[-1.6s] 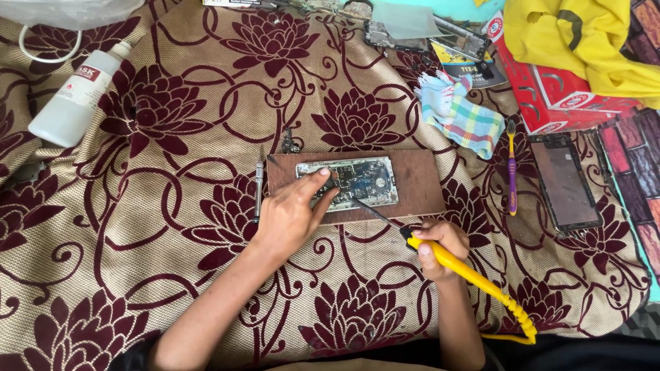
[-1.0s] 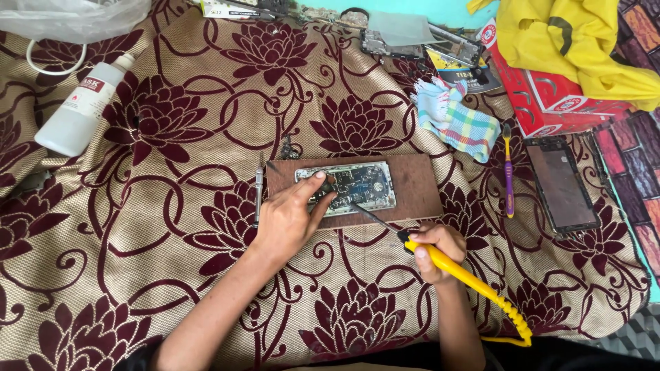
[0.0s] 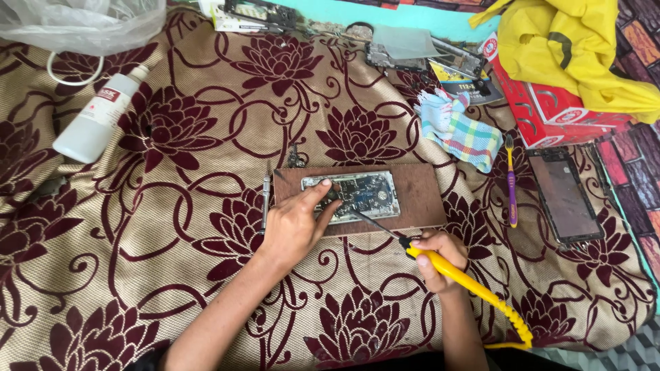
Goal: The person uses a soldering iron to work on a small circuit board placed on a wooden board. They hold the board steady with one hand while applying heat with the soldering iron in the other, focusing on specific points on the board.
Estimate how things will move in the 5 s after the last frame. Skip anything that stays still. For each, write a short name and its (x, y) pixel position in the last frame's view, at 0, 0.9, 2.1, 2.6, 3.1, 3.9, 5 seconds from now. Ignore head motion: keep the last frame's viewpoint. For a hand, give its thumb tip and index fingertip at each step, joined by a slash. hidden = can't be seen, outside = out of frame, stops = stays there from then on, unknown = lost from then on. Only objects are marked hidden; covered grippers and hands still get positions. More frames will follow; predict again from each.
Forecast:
right hand: (424, 253)/(420, 248) (416, 253)/(413, 246) (412, 253)/(412, 249) stops

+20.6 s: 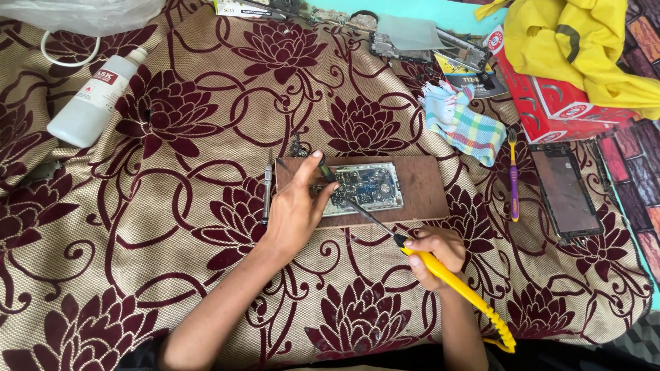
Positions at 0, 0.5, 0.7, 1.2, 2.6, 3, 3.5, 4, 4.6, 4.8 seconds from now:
yellow soldering iron: (428, 261) (428, 256) (427, 256) (428, 256) (436, 255) (442, 258) (470, 256) (462, 261) (457, 263) (458, 264)
left hand: (331, 184)/(310, 151) (333, 187)/(320, 153) (335, 186)/(325, 154) (338, 188)/(326, 157) (338, 193)/(321, 164) (333, 187)/(317, 160) (335, 190)/(325, 168) (335, 191)/(331, 168) (333, 189)/(333, 171) (335, 189)/(335, 171)
right hand: (414, 251)/(414, 247) (415, 243)/(417, 239) (414, 244)/(415, 239) (414, 245)/(415, 240) (429, 242)/(433, 241) (437, 243)/(438, 241) (477, 252)/(480, 243) (464, 258)/(467, 246) (457, 258)/(459, 247) (458, 260)/(460, 247)

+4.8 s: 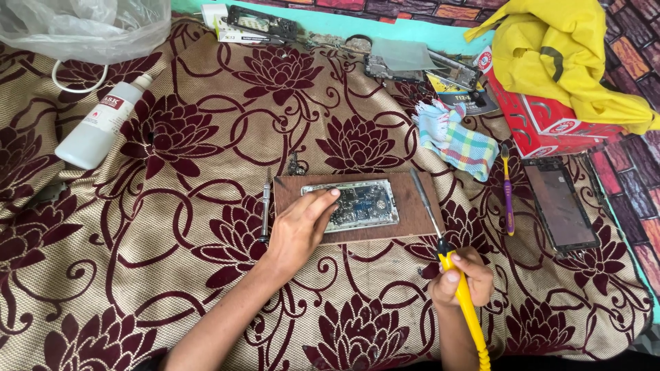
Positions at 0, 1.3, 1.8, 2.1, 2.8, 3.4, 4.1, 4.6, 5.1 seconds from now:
yellow soldering iron: (456, 277) (456, 278) (437, 276) (426, 280) (433, 273) (475, 235) (455, 238) (444, 243) (466, 228)
right hand: (456, 272)/(458, 260) (457, 273)/(460, 261) (429, 261)/(426, 264) (415, 266)/(414, 268) (428, 265)/(424, 263) (470, 241)/(472, 219) (443, 231)/(436, 228) (435, 238)/(430, 231) (458, 216)/(450, 216)

